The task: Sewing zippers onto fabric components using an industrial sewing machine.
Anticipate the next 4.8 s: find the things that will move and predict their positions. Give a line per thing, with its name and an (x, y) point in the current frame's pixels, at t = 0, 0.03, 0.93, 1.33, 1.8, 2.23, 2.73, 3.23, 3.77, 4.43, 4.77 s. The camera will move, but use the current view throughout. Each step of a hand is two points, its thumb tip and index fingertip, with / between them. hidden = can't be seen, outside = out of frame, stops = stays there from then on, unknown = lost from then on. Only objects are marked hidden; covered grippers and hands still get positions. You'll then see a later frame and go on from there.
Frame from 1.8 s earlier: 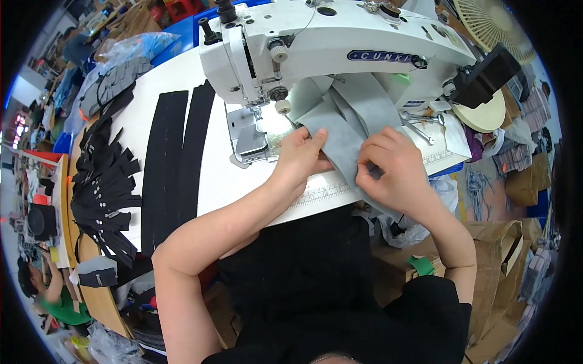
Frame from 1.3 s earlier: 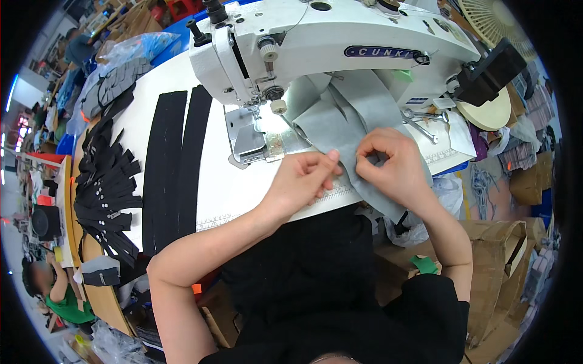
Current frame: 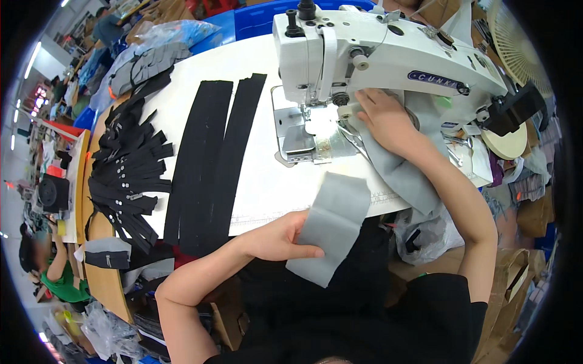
gray fabric strip: (332, 227) (328, 226) (338, 211) (342, 188) (342, 186) (334, 199) (290, 189) (313, 246) (364, 210) (324, 197) (343, 217)
black zipper with silver pulls: hidden hidden hidden hidden (144, 157) (142, 164) (180, 180) (250, 187) (316, 216) (325, 233) (326, 248)
left hand: (321, 254)/(340, 219) (319, 253)/(338, 217) (335, 233)/(341, 222) (162, 141)/(162, 129) (148, 154)/(142, 146) (172, 147)/(163, 143) (275, 203)/(276, 195) (262, 181)/(273, 192) (304, 213)/(316, 219) (324, 230)/(320, 226) (323, 229)/(325, 226)
right hand: (363, 116)/(358, 94) (365, 117)/(359, 95) (345, 173)/(341, 174) (348, 169)/(347, 163) (352, 166)/(349, 164) (345, 178)/(337, 171) (298, 194)/(293, 179) (321, 257)/(315, 253) (363, 223)/(361, 207) (348, 234)/(377, 208) (341, 235)/(345, 229)

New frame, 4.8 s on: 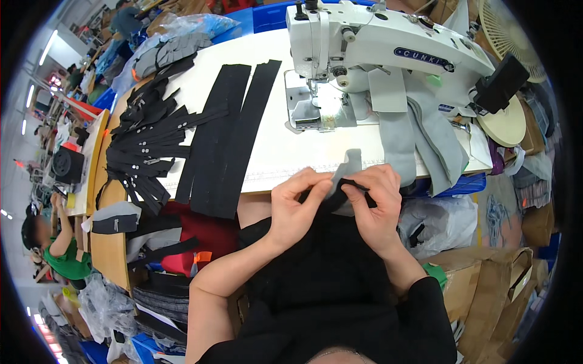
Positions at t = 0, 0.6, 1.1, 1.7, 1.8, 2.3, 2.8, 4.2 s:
gray fabric strip: (346, 173) (344, 189) (355, 164) (353, 167) (353, 167) (415, 171) (434, 205) (358, 175)
black zipper with silver pulls: (330, 202) (322, 200) (325, 179) (327, 170) (327, 170) (395, 151) (416, 190) (328, 178)
left hand: (328, 185)/(329, 183) (320, 166)/(325, 158) (328, 168)/(326, 152) (331, 161)/(332, 147) (331, 158)/(333, 146) (364, 206)/(366, 207) (361, 246)/(367, 245) (337, 159)/(338, 149)
right hand: (343, 190)/(347, 182) (337, 173)/(351, 172) (335, 163)/(350, 160) (341, 144)/(343, 139) (341, 144)/(344, 139) (450, 98)/(446, 89) (505, 109)/(499, 103) (355, 148)/(362, 141)

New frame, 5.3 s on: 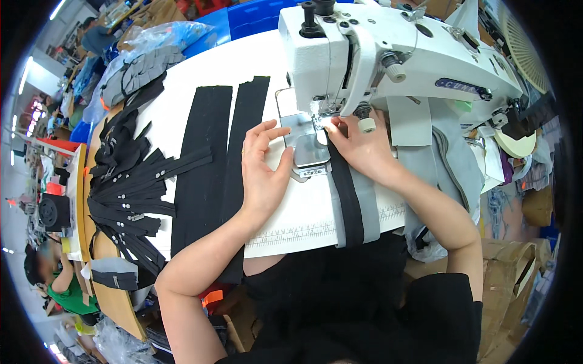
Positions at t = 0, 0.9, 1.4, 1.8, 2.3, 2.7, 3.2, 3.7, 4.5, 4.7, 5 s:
gray fabric strip: (367, 205) (371, 201) (359, 160) stops
black fabric strip: hidden (247, 165) (242, 176) (263, 193) (290, 198) (330, 225) (345, 232) (337, 235) (329, 221) stops
left hand: (287, 151)/(286, 133) (260, 151)/(246, 138) (253, 161)/(239, 149) (258, 146)/(258, 149) (255, 129)/(267, 134) (309, 173)/(301, 181) (331, 174)/(336, 169) (323, 163)/(324, 158) (310, 175)/(309, 156) (310, 167)/(307, 145) (313, 166)/(314, 145)
right hand: (332, 130)/(339, 125) (334, 133)/(349, 114) (332, 193)/(333, 161) (274, 196)/(280, 190) (301, 230)/(311, 207) (349, 212)/(358, 193) (333, 196)/(338, 187) (328, 183)/(337, 188) (325, 184)/(335, 172) (327, 179)/(337, 166) (326, 176)/(338, 164)

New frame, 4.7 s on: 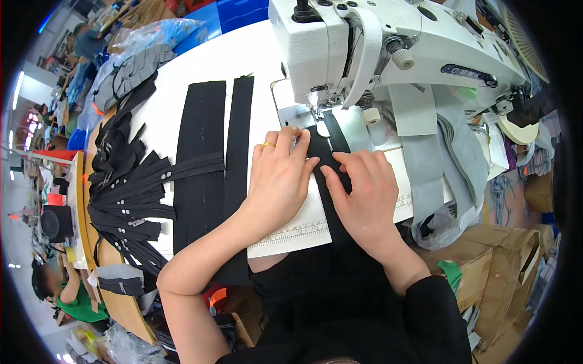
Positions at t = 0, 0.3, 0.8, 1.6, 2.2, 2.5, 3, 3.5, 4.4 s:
gray fabric strip: (361, 144) (361, 144) (350, 217) (378, 213) (376, 214) (374, 215) (374, 215) stops
black zipper with silver pulls: (341, 150) (341, 150) (358, 219) (357, 211) stops
left hand: (311, 161)/(307, 138) (314, 160)/(314, 138) (316, 172)/(317, 142) (313, 162)/(312, 136) (317, 159)/(311, 135) (313, 156)/(309, 134) (311, 154)/(308, 132) stops
right hand: (329, 173)/(340, 159) (329, 170)/(340, 157) (336, 159)/(347, 158) (336, 155)/(335, 141) (333, 160)/(334, 145) (335, 156)/(336, 143) (345, 152)/(336, 139) stops

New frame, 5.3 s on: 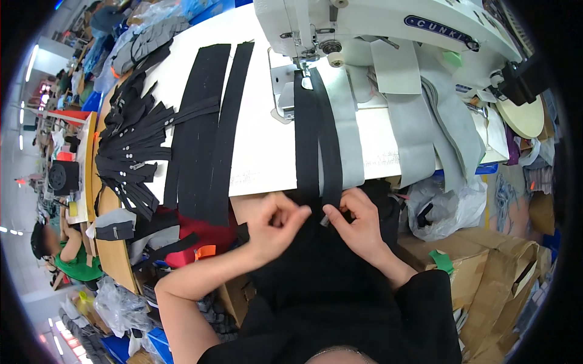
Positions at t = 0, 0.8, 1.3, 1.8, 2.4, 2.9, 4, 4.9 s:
gray fabric strip: (351, 155) (351, 155) (351, 155) (350, 171) (350, 177) (347, 170) (342, 175) (339, 172)
black zipper with silver pulls: (332, 155) (326, 158) (328, 171) (329, 188) (329, 190) (331, 183) (321, 182) (318, 176)
left hand: (307, 212)/(295, 211) (330, 211)/(320, 201) (336, 213)/(327, 215) (339, 251)/(329, 247) (336, 251)/(328, 238) (323, 234)/(328, 211) (320, 210)/(323, 211) (317, 221)/(310, 224)
right hand: (329, 206)/(342, 209) (327, 216)/(330, 217) (327, 252)/(333, 257) (335, 271)/(346, 264) (341, 276)/(338, 270) (338, 272)/(336, 271) (337, 285)/(333, 281) (327, 281)/(326, 276)

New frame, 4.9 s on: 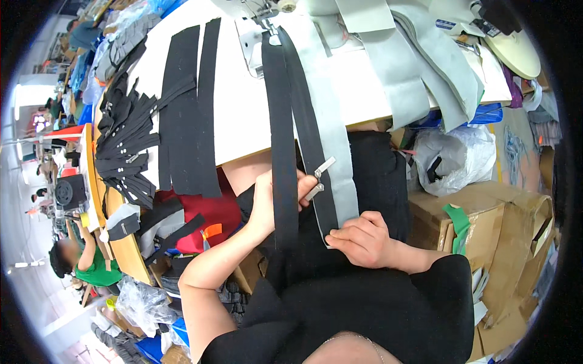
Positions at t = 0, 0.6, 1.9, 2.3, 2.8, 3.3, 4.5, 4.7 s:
gray fabric strip: (332, 127) (333, 127) (329, 125) (328, 120) (326, 114) (327, 107) (322, 88) (320, 82)
black zipper with silver pulls: (308, 132) (307, 131) (304, 132) (304, 129) (307, 125) (313, 122) (312, 107) (309, 100)
black fabric strip: (282, 136) (267, 139) (275, 146) (260, 136) (281, 122) (288, 115) (284, 105) (283, 104)
left hand: (313, 179)/(308, 184) (297, 162)/(291, 159) (294, 142)/(300, 150) (274, 122)/(261, 110) (262, 76)/(267, 63) (270, 78)/(280, 63) (274, 74)/(279, 56) (274, 73)/(279, 56)
right hand: (334, 244)/(331, 239) (333, 245)/(332, 239) (337, 247)/(332, 243) (336, 246)/(331, 240) (335, 244)/(331, 240) (335, 241)/(328, 237) (331, 216)/(324, 209) (329, 205)/(323, 197)

